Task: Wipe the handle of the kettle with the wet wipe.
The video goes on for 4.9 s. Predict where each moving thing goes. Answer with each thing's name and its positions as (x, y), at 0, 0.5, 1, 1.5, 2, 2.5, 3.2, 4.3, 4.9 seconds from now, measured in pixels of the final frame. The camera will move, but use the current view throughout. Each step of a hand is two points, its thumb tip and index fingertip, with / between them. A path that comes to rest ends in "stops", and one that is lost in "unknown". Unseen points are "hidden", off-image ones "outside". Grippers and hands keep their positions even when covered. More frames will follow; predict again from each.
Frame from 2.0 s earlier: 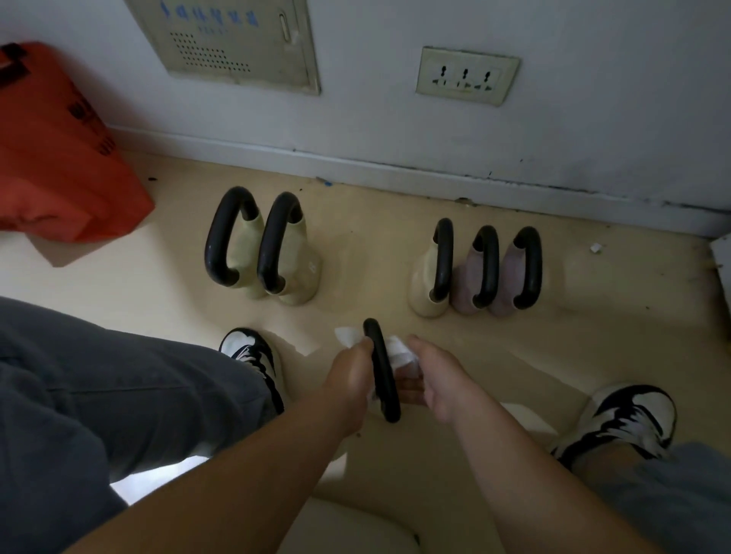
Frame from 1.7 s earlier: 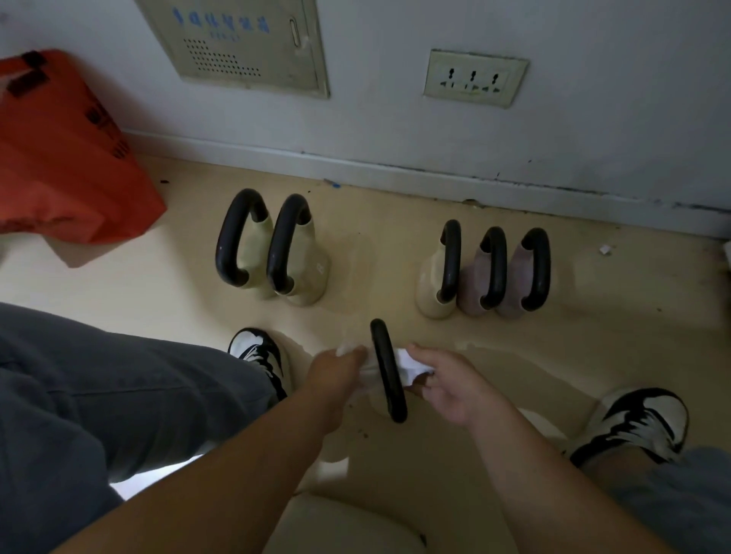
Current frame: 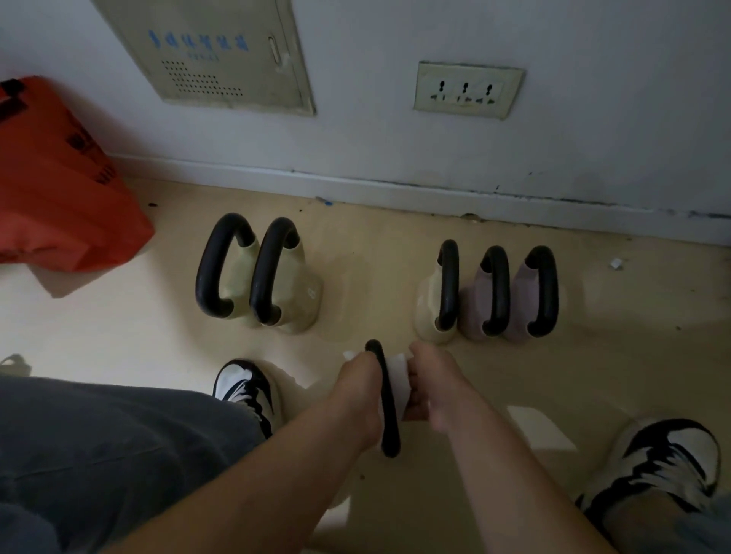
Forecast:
white wet wipe: (399, 379) (390, 326) (383, 283) (293, 311) (237, 215) (249, 258) (318, 395) (339, 379) (355, 429)
cream kettlebell with black handle: (385, 397) (391, 299) (388, 285) (389, 292) stops
pale green kettlebell with black handle: (286, 280) (286, 280) (286, 280) (286, 280) (286, 280) (289, 277) (362, 398) (357, 432) (353, 425)
right hand: (410, 356)/(387, 374) (405, 305)/(405, 297) (390, 278)/(390, 267) (318, 263)/(306, 268) (296, 266)/(289, 270) (298, 281)/(288, 288) (345, 371)/(337, 390) (335, 462)/(345, 433) (350, 442)/(343, 451)

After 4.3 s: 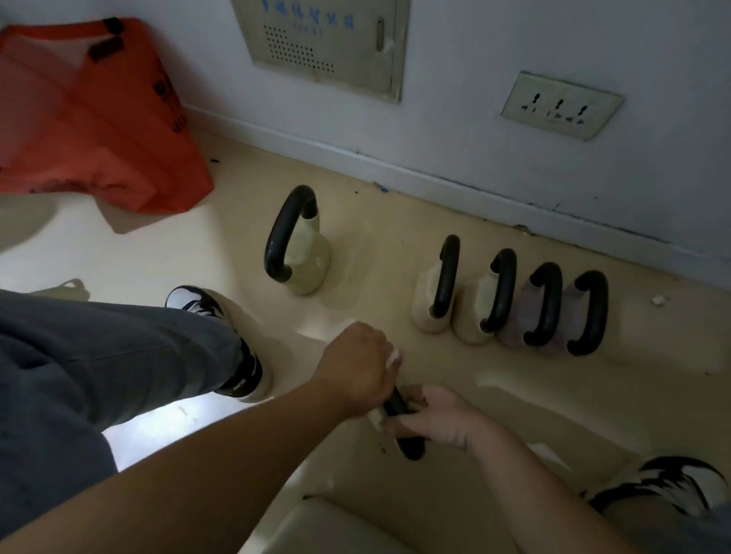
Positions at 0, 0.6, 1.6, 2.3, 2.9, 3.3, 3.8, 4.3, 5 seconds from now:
white wet wipe: (393, 358) (407, 405) (386, 345) (377, 324) (397, 351) (395, 354) (400, 368) (331, 303) (379, 336)
pale green kettlebell with black handle: (395, 409) (395, 403) (387, 395) (387, 393) (392, 395) (385, 391) (395, 394) (382, 389) (396, 398)
left hand: (397, 356)/(382, 372) (420, 400)/(412, 408) (397, 338)/(388, 347) (372, 319)/(371, 315) (364, 333)/(372, 346) (357, 329)/(374, 340) (370, 340)/(383, 350) (342, 302)/(347, 316) (392, 350)/(363, 318)
right hand: (382, 430)/(387, 407) (393, 416)/(386, 422) (386, 420)/(389, 404) (384, 416)/(385, 401) (384, 421)/(393, 414) (382, 425)/(387, 407) (384, 424)/(399, 421) (382, 419)/(385, 403) (390, 426)/(409, 427)

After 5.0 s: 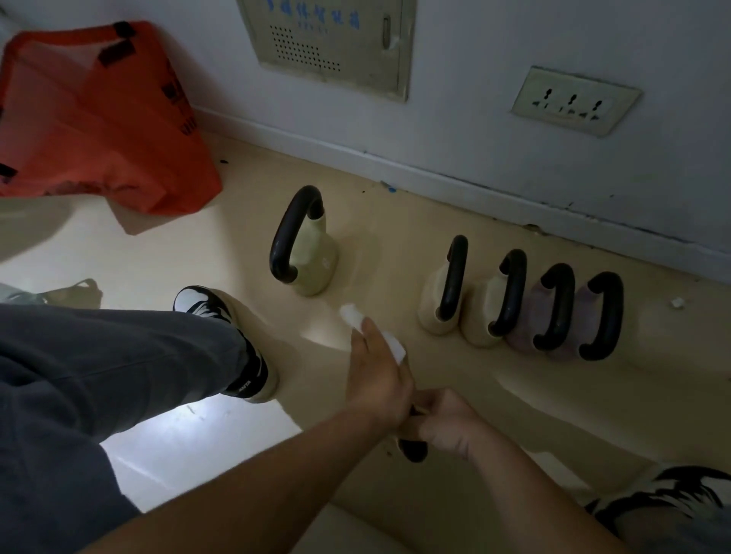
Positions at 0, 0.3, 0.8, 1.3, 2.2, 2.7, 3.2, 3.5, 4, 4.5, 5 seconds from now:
white wet wipe: (383, 338) (410, 372) (414, 400) (412, 361) (427, 406) (388, 421) (429, 337) (378, 393) (413, 365) (420, 349) (388, 377)
pale green kettlebell with black handle: (400, 402) (396, 413) (395, 416) (397, 412) (395, 398) (416, 377) (419, 378) (410, 380) (421, 375) (426, 367) (409, 375)
left hand: (396, 353)/(367, 320) (415, 369)/(391, 378) (420, 393)/(395, 394) (419, 311)/(408, 353) (378, 369)/(400, 400) (411, 346)/(400, 383) (441, 334)/(431, 350) (385, 387)/(388, 382) (422, 361)/(419, 360) (427, 341)/(422, 346) (394, 367)/(402, 374)
right hand: (393, 430)/(412, 432) (384, 427)/(390, 423) (390, 431)/(394, 425) (382, 419)/(396, 418) (436, 357)/(412, 392) (434, 340)/(435, 341) (432, 343)/(424, 343) (433, 329)/(424, 334) (419, 336)/(421, 337) (410, 331)/(418, 349) (416, 328)/(428, 323)

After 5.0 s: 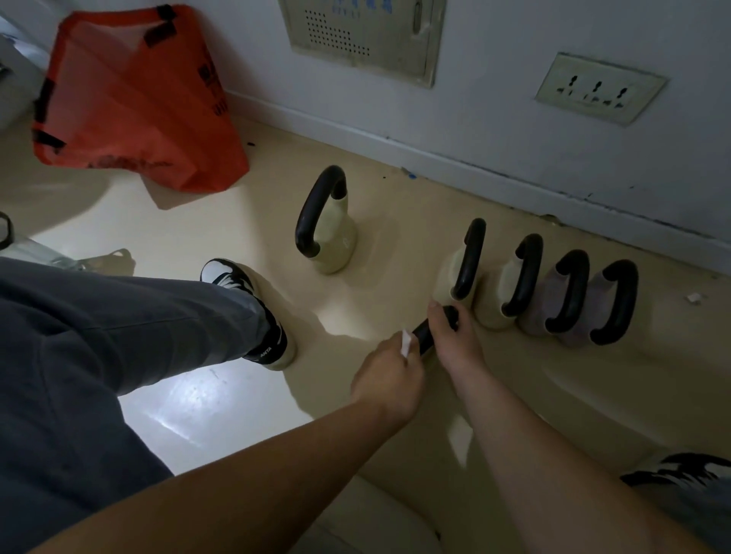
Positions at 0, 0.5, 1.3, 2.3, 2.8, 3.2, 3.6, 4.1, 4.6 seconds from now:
white wet wipe: (405, 344) (347, 306) (387, 314) (453, 326) (393, 327) (414, 369) (444, 313) (403, 398) (412, 400)
pale green kettlebell with black handle: (425, 345) (408, 359) (414, 363) (409, 360) (406, 360) (412, 345) (401, 358) (400, 354) (397, 361)
left hand: (413, 332)/(418, 343) (346, 294)/(350, 314) (390, 308)/(397, 324) (391, 373)/(399, 349) (380, 384)/(396, 344) (384, 381)/(397, 361) (361, 386)/(377, 361) (361, 379)/(363, 358) (366, 372)/(367, 382)
right hand: (433, 302)/(444, 301) (435, 299)/(445, 302) (422, 305)/(425, 305) (456, 319)/(439, 317) (429, 303)/(413, 307) (391, 369)/(401, 360) (429, 320)/(408, 332) (377, 399)/(406, 378) (398, 400)/(378, 410)

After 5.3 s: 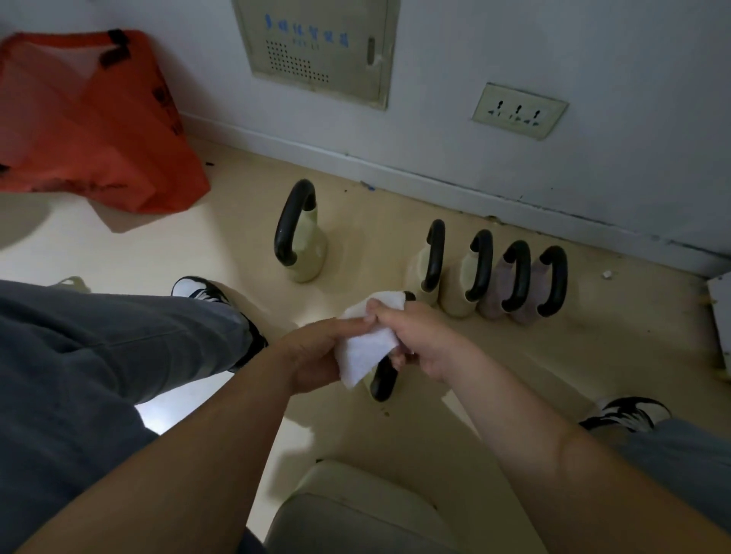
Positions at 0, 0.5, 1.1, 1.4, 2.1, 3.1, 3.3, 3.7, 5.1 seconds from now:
white wet wipe: (368, 343) (363, 377) (397, 310) (418, 270) (366, 374) (412, 366) (419, 342) (402, 332) (282, 162)
pale green kettlebell with black handle: (385, 371) (391, 349) (400, 343) (396, 366) (388, 340) (392, 350) (391, 353) (386, 351) (389, 250)
left hand: (376, 318)/(390, 330) (372, 351)/(370, 377) (380, 337)/(395, 353) (427, 281)/(420, 296) (373, 433)/(362, 434) (387, 320)/(402, 351) (392, 305)/(412, 328) (391, 302)/(402, 314) (271, 143)/(272, 159)
right hand: (369, 303)/(371, 323) (409, 339)/(407, 351) (419, 341)/(391, 353) (434, 339)/(397, 354) (444, 339)/(412, 359) (431, 326)/(411, 342) (425, 316)/(404, 337) (393, 302)/(379, 304) (353, 197)/(342, 188)

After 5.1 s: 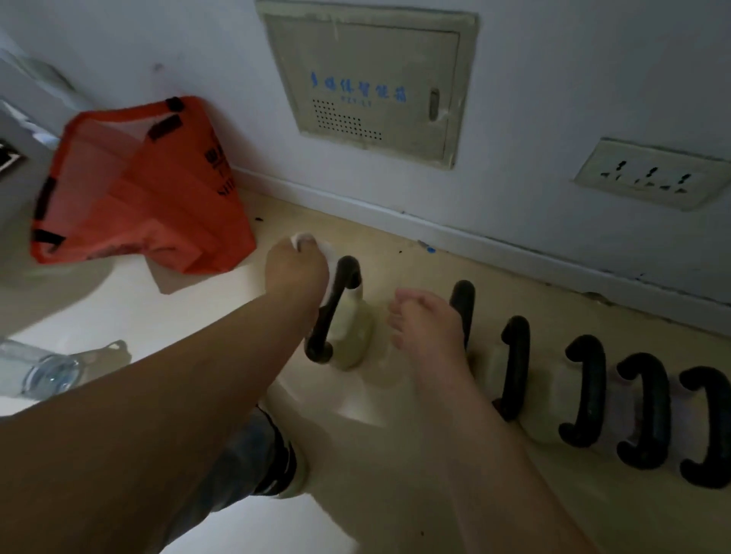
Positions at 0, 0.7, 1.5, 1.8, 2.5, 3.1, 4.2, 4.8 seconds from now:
white wet wipe: (316, 251) (364, 346) hidden hidden hidden (378, 463) (399, 487) (383, 471)
pale green kettlebell with black handle: (340, 316) (351, 328) (411, 489) (406, 495) (412, 496) (402, 489) stops
left hand: (302, 233)/(305, 245) (336, 321)/(346, 328) (393, 483)/(425, 500) (303, 413)/(319, 437) (437, 486)/(415, 493) (454, 542)/(448, 548) outside (448, 541)/(431, 538)
right hand: (402, 304)/(388, 291) (379, 350)/(365, 354) (385, 462)/(390, 493) (415, 473)/(410, 521) outside outside (457, 525)/(432, 550) outside/(466, 553)

